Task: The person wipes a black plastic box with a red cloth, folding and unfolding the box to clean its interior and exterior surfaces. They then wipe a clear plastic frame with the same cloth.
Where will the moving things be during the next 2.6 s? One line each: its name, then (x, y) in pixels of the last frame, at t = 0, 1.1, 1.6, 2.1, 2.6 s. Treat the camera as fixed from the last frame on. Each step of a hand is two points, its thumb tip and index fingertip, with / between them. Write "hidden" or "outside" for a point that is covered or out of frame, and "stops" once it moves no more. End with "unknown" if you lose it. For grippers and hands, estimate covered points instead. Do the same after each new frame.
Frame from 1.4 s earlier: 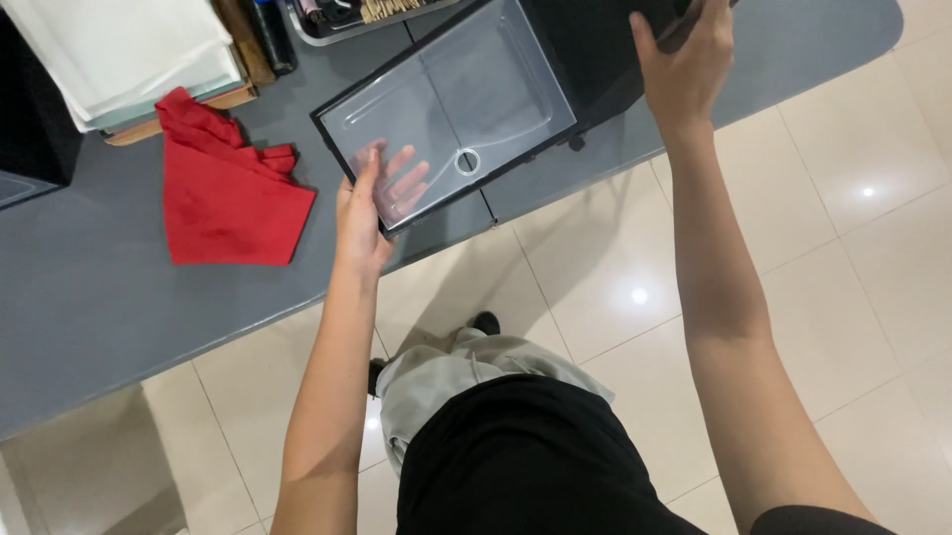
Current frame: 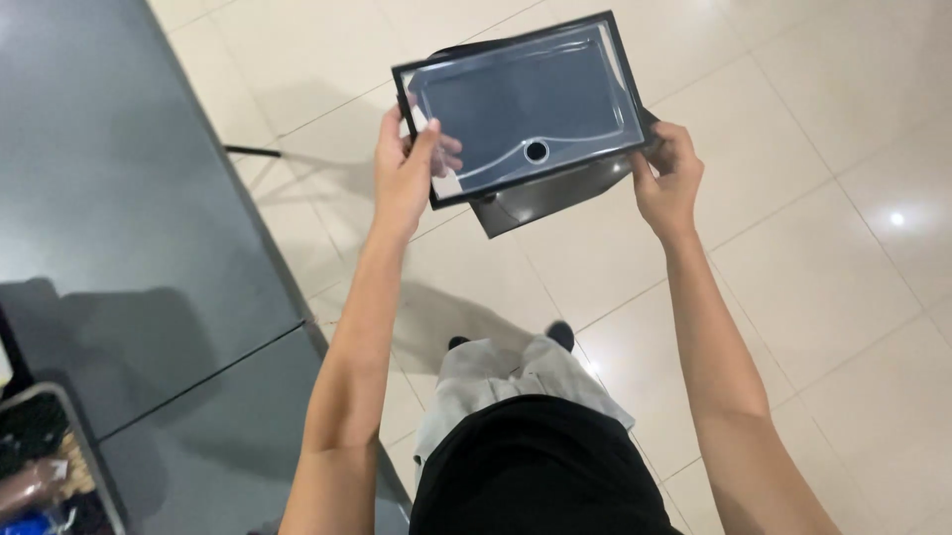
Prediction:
black plastic box: (543, 149) (693, 145) (597, 152) (369, 161) (155, 316)
clear plastic panel with black frame: (521, 110) (721, 119) (601, 145) (375, 162) (131, 302)
left hand: (429, 123)/(417, 97) (643, 115)/(620, 86) (510, 152)/(504, 161) (250, 204)/(256, 217) (2, 451)/(36, 485)
right hand: (633, 150)/(650, 128) (798, 174)/(819, 165) (688, 154)/(704, 141) (498, 141)/(508, 115) (252, 189)/(222, 161)

